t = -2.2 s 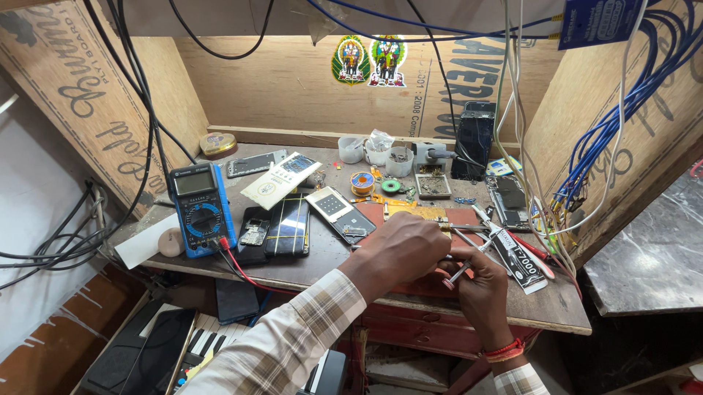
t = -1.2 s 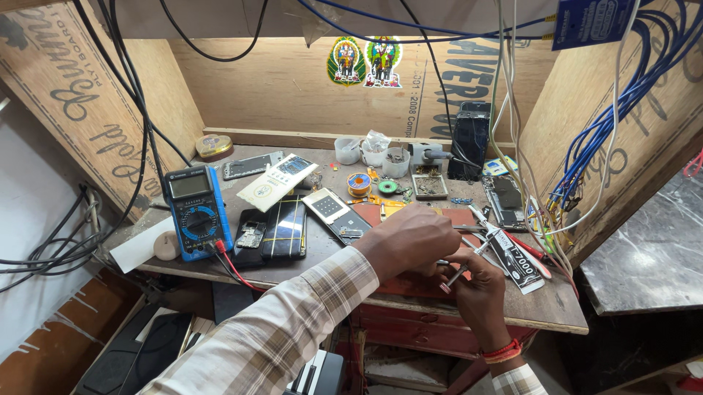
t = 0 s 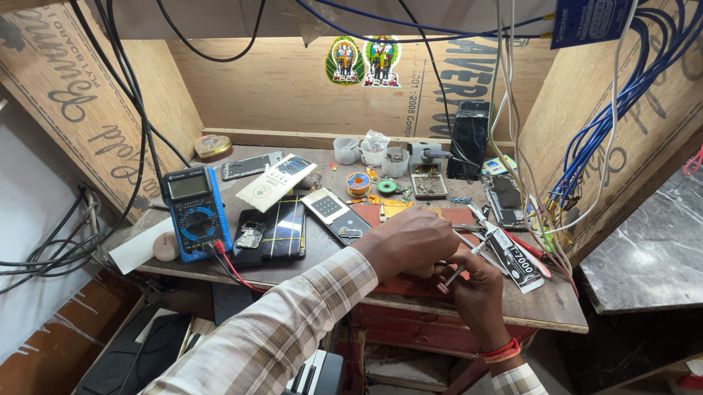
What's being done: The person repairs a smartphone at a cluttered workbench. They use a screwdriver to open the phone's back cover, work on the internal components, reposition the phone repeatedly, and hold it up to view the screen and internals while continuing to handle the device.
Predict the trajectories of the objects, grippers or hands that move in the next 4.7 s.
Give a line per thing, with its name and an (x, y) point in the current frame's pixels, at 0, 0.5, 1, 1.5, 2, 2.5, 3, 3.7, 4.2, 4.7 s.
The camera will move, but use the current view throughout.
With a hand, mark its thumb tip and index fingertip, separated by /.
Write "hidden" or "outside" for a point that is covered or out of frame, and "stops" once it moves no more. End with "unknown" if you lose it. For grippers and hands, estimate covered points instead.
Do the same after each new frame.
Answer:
black smartphone: (439, 264) (438, 268) (435, 268) (409, 264) (411, 266) (413, 266) (418, 265) (411, 270) stops
silver screwdriver with pink cap: (462, 266) (459, 272) (460, 270) (460, 268) (459, 272) (461, 269) (459, 269) (492, 263) (477, 258) (462, 245)
left hand: (426, 265)/(429, 257) (425, 270)/(426, 260) (420, 266)/(418, 258) (391, 259)/(387, 245) (399, 258)/(394, 249) (399, 257)/(394, 250) (404, 271)/(412, 253) (403, 270)/(410, 261) (398, 272)/(409, 265) (397, 272)/(409, 266)
right hand: (443, 272)/(439, 257) (443, 278)/(436, 262) (445, 276)/(438, 260) (434, 268)/(436, 250) (435, 272)/(433, 254) (435, 270)/(436, 253) (434, 269)/(435, 253) (511, 262)/(481, 228) (455, 253)/(445, 253) (441, 249)/(442, 251)

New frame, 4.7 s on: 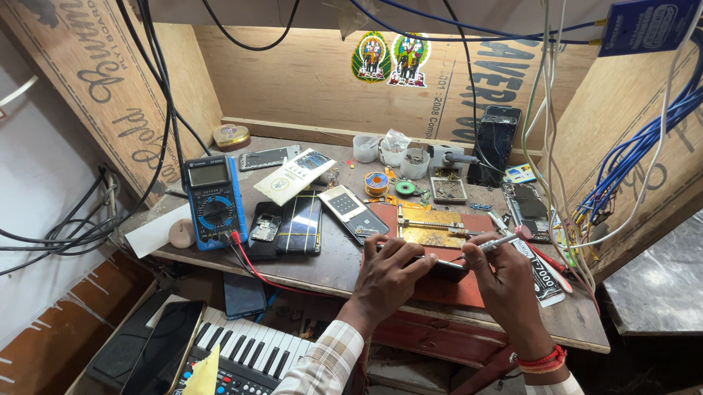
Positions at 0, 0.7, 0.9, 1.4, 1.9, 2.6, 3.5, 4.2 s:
black smartphone: (435, 268) (432, 269) (430, 269) (420, 268) (415, 269) (413, 268) (427, 275) (627, 296)
silver screwdriver with pink cap: (495, 242) (468, 235) (466, 236) (465, 283) (498, 267) (456, 284) outside outside
left hand: (421, 267)/(434, 261) (418, 266)/(431, 260) (415, 268)/(430, 261) (415, 264)/(407, 256) (410, 263)/(405, 260) (405, 262)/(399, 259) (425, 269)/(420, 260) (618, 289)/(628, 271)
right hand: (468, 246)/(468, 249) (451, 248)/(463, 254) (452, 244)/(456, 247) (450, 274)/(458, 258) (484, 253)/(467, 251) (455, 289)/(469, 279) (702, 210)/outside (691, 280)/(690, 270)

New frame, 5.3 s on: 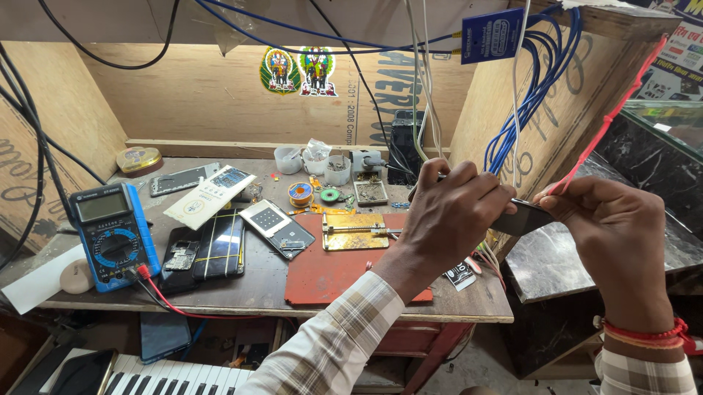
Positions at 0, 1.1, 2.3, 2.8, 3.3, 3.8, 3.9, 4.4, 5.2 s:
black smartphone: (509, 217) (493, 227) (351, 263) (354, 268) (355, 278) (353, 283) (353, 284) (347, 282) (345, 271)
red charging cable: (610, 118) (614, 122) hidden hidden (613, 183) (613, 183) (613, 183) (613, 183) hidden
left hand: (509, 208)/(507, 196) (489, 212)/(491, 208) (346, 256)/(344, 248) (353, 259)/(349, 252) (352, 269)/(347, 260) (347, 273)/(344, 266) (347, 275)/(343, 266) (341, 275)/(333, 271) (322, 277)/(322, 268)
right hand: (549, 202)/(548, 197) (562, 201)/(552, 188) (367, 250)/(368, 243) (374, 255)/(382, 249) (408, 236)/(410, 235) (416, 253)/(422, 251) (415, 249)/(418, 249) (381, 287)/(402, 255) (358, 257)/(355, 231)

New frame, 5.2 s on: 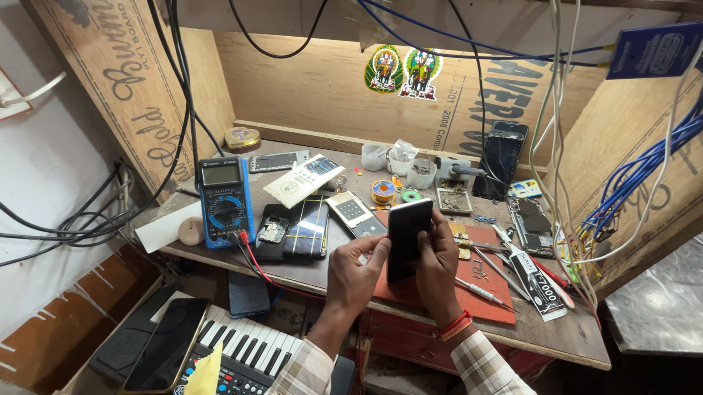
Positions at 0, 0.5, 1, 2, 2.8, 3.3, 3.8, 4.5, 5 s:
black smartphone: (409, 240) (409, 241) (404, 235) (408, 236) (417, 236) (415, 236) (419, 238) (423, 237) (417, 242)
left hand: (388, 239)/(387, 233) (387, 221)/(389, 211) (384, 225)/(385, 216) (388, 223)/(388, 215) (401, 229)/(404, 215) (399, 231)/(395, 225) (402, 226)/(399, 223) (404, 245)/(403, 239) (402, 251)/(399, 251)
right hand: (422, 231)/(423, 206) (399, 243)/(431, 202) (383, 254)/(430, 196) (391, 258)/(426, 195) (399, 254)/(437, 196) (400, 257)/(431, 196) (400, 259)/(434, 198) (415, 245)/(434, 202) (411, 248)/(427, 205)

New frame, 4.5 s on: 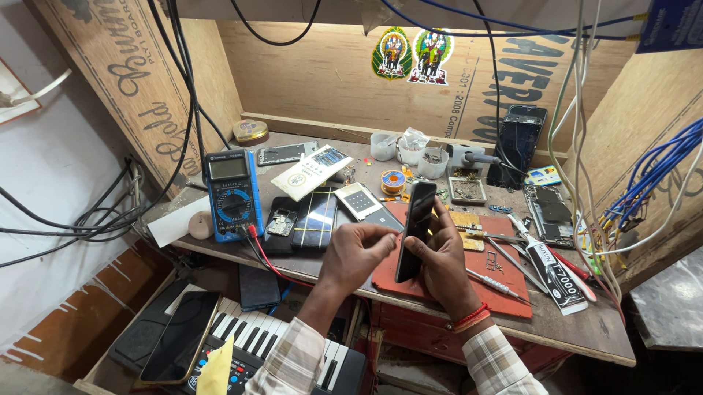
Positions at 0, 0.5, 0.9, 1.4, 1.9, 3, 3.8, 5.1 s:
black smartphone: (415, 230) (409, 236) (408, 234) (413, 236) (428, 240) (413, 255) stops
left hand: (395, 239)/(394, 232) (392, 246)/(390, 245) (398, 245)/(390, 239) (395, 251)/(402, 239) (433, 270)/(427, 246) (410, 230)/(423, 198) (409, 232)/(414, 210) (410, 223)/(418, 207)
right hand: (406, 239)/(428, 193) (402, 242)/(421, 196) (400, 242)/(421, 193) (413, 239)/(426, 200) (442, 235)/(403, 217) (418, 255)/(403, 213) (414, 259)/(399, 213) (415, 260)/(402, 211)

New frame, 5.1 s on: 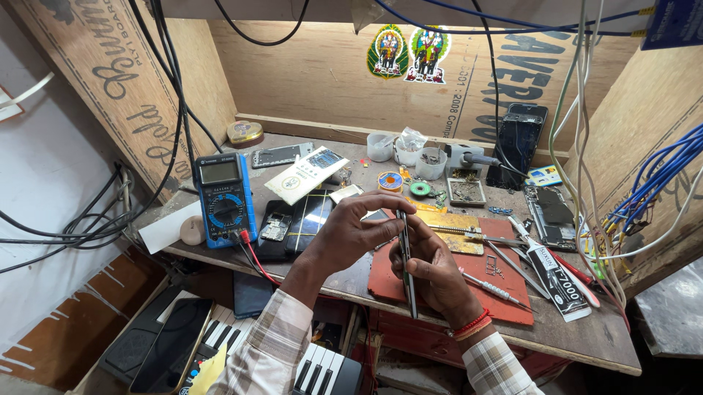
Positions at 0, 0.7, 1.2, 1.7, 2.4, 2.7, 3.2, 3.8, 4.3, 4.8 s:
black smartphone: (406, 261) (408, 258) (410, 246) (408, 252) (423, 248) (422, 247) (424, 229) (425, 228) (426, 228) (432, 228)
left hand: (403, 226)/(411, 210) (402, 223)/(408, 209) (376, 211)/(383, 203) (380, 218)/(385, 214) (413, 242)/(414, 228) (425, 252)/(416, 237) (419, 249)/(416, 238) (413, 250)/(411, 232) (415, 255)/(413, 244) (417, 261)/(414, 244)
right hand: (409, 265)/(397, 213) (411, 263)/(391, 220) (429, 236)/(396, 216) (425, 227)/(398, 233) (424, 226)/(390, 222) (432, 227)/(409, 223) (433, 226)/(412, 219) (435, 225)/(415, 223) (438, 224)/(421, 221) (451, 216)/(434, 219)

